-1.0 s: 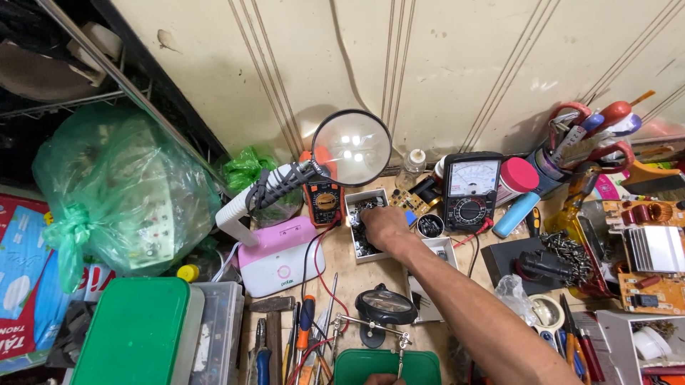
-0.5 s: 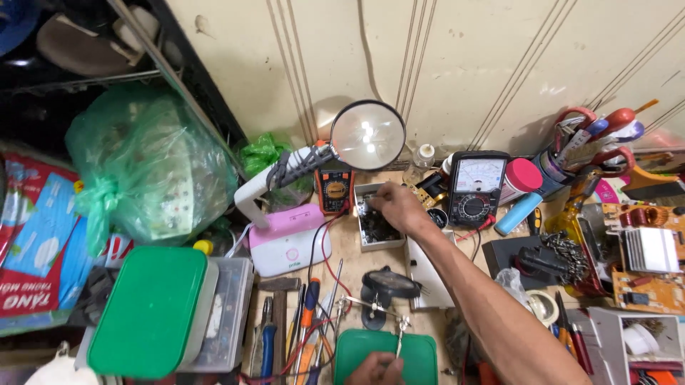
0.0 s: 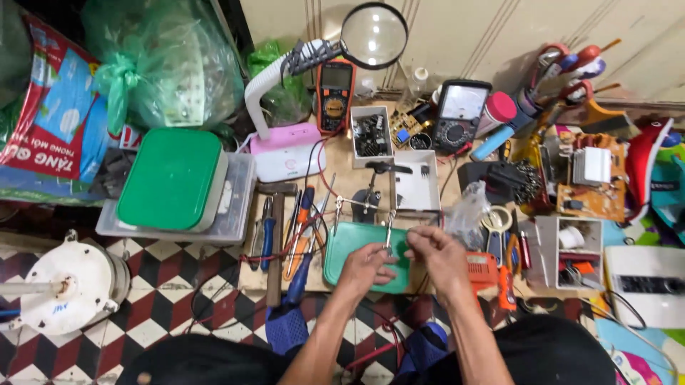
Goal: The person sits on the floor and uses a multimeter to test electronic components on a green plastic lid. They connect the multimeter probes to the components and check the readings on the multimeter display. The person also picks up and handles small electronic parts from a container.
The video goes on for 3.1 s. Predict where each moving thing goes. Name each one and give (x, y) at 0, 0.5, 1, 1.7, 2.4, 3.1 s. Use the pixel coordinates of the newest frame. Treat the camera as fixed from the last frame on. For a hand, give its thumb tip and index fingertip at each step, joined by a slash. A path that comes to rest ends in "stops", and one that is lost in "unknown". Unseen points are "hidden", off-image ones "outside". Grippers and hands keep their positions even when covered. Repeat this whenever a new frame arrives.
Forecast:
small black electronic component with metal legs: hidden (355, 266) (346, 256) (340, 240) stops
red multimeter probe: (370, 355) (370, 355) (370, 355) (370, 355) (370, 355) (351, 337)
left hand: (385, 255)/(388, 248) (331, 227)/(331, 223) (342, 223)/(342, 229) (344, 226)/(342, 228) (313, 283)/(334, 315) (347, 364)/(335, 338)
right hand: (411, 235)/(411, 230) (359, 266)/(360, 255) (352, 258)/(354, 249) (347, 244)/(350, 237) (404, 330)/(405, 339) (354, 366)/(362, 374)

